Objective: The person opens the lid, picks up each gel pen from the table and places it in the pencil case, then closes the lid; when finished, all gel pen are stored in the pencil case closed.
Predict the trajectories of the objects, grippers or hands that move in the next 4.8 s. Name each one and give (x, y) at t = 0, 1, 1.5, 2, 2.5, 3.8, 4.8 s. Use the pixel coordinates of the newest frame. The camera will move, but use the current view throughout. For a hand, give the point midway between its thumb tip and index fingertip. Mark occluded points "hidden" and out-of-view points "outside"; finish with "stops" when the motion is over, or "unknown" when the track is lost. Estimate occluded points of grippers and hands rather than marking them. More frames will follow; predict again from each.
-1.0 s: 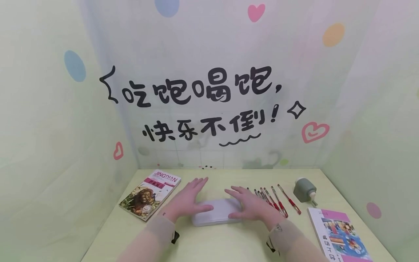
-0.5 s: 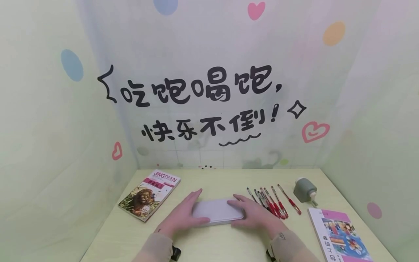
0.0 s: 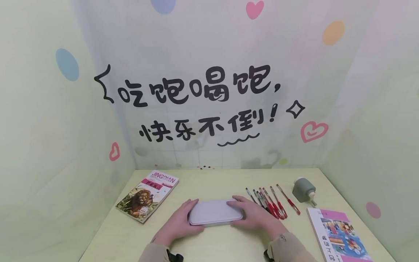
right hand: (229, 214) (230, 214) (236, 202) (238, 190) (236, 184) (289, 197) (291, 204)

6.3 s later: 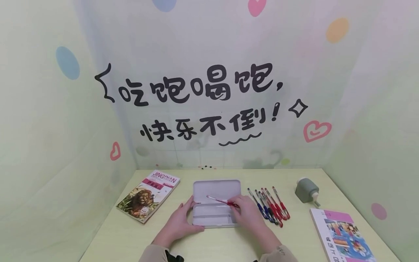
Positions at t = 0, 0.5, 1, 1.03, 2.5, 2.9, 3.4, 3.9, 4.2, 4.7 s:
red gel pen: (223, 202) (221, 211) stops
red gel pen: (282, 202) (282, 202) (282, 202) (282, 202) (280, 202) (280, 201) (272, 192) (237, 192) (224, 200) (216, 209)
right hand: (231, 207) (228, 212) (228, 215) (229, 214) (286, 206) (286, 207) (280, 199) (246, 197) (233, 204) (223, 211)

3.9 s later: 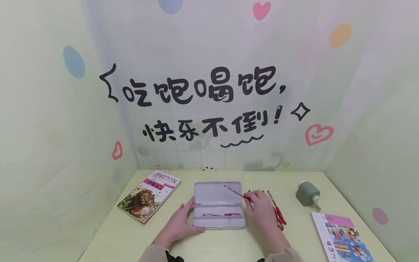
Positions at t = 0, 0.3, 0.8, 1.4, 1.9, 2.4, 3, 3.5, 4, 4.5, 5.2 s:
red gel pen: (238, 194) (225, 201) (217, 210) (217, 213) (218, 208) stops
red gel pen: (277, 207) (277, 207) (277, 207) (277, 207) (277, 207) (276, 206) (275, 204) (275, 205) (273, 202) (254, 197) (223, 206)
right hand: (247, 199) (234, 205) (224, 213) (224, 215) (239, 205) (268, 203) (279, 207) (278, 209) (276, 205) (256, 199) (226, 210)

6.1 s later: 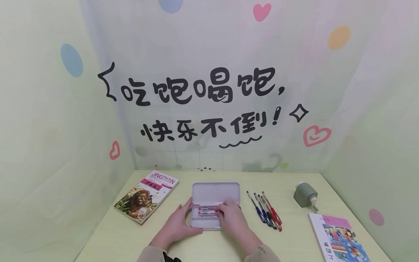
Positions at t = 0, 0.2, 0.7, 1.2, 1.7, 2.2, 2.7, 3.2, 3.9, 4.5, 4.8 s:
red gel pen: (272, 208) (272, 208) (272, 208) (271, 207) (270, 205) (271, 205) (270, 207) (267, 201) (236, 199) (215, 210) (215, 211)
right hand: (218, 215) (217, 215) (230, 206) (254, 203) (270, 205) (273, 208) (272, 211) (270, 205) (239, 202) (217, 213) (215, 214)

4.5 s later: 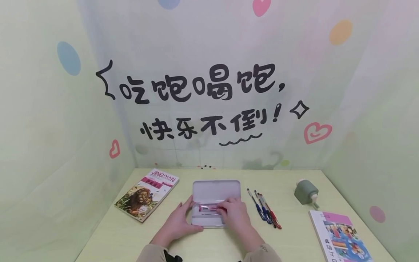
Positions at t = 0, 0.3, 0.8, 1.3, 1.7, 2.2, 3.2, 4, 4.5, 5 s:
red gel pen: (270, 211) (270, 211) (270, 211) (270, 211) (270, 210) (269, 209) (269, 209) (254, 199) (229, 204) (216, 208)
right hand: (218, 211) (216, 212) (219, 208) (238, 200) (256, 201) (269, 205) (270, 210) (253, 200) (230, 205) (217, 211)

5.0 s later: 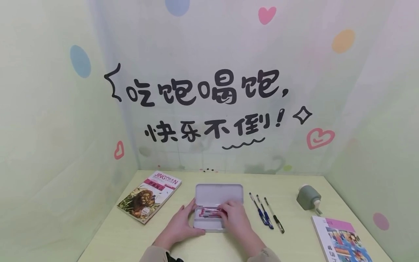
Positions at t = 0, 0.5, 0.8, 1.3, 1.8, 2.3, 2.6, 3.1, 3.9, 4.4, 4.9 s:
black gel pen: (274, 215) (274, 215) (274, 215) (274, 215) (274, 215) (274, 215) (274, 215) (273, 212) (266, 204) (247, 200) (228, 206)
right hand: (219, 214) (216, 215) (217, 215) (231, 210) (251, 205) (267, 207) (272, 208) (275, 213) (270, 206) (249, 203) (232, 208)

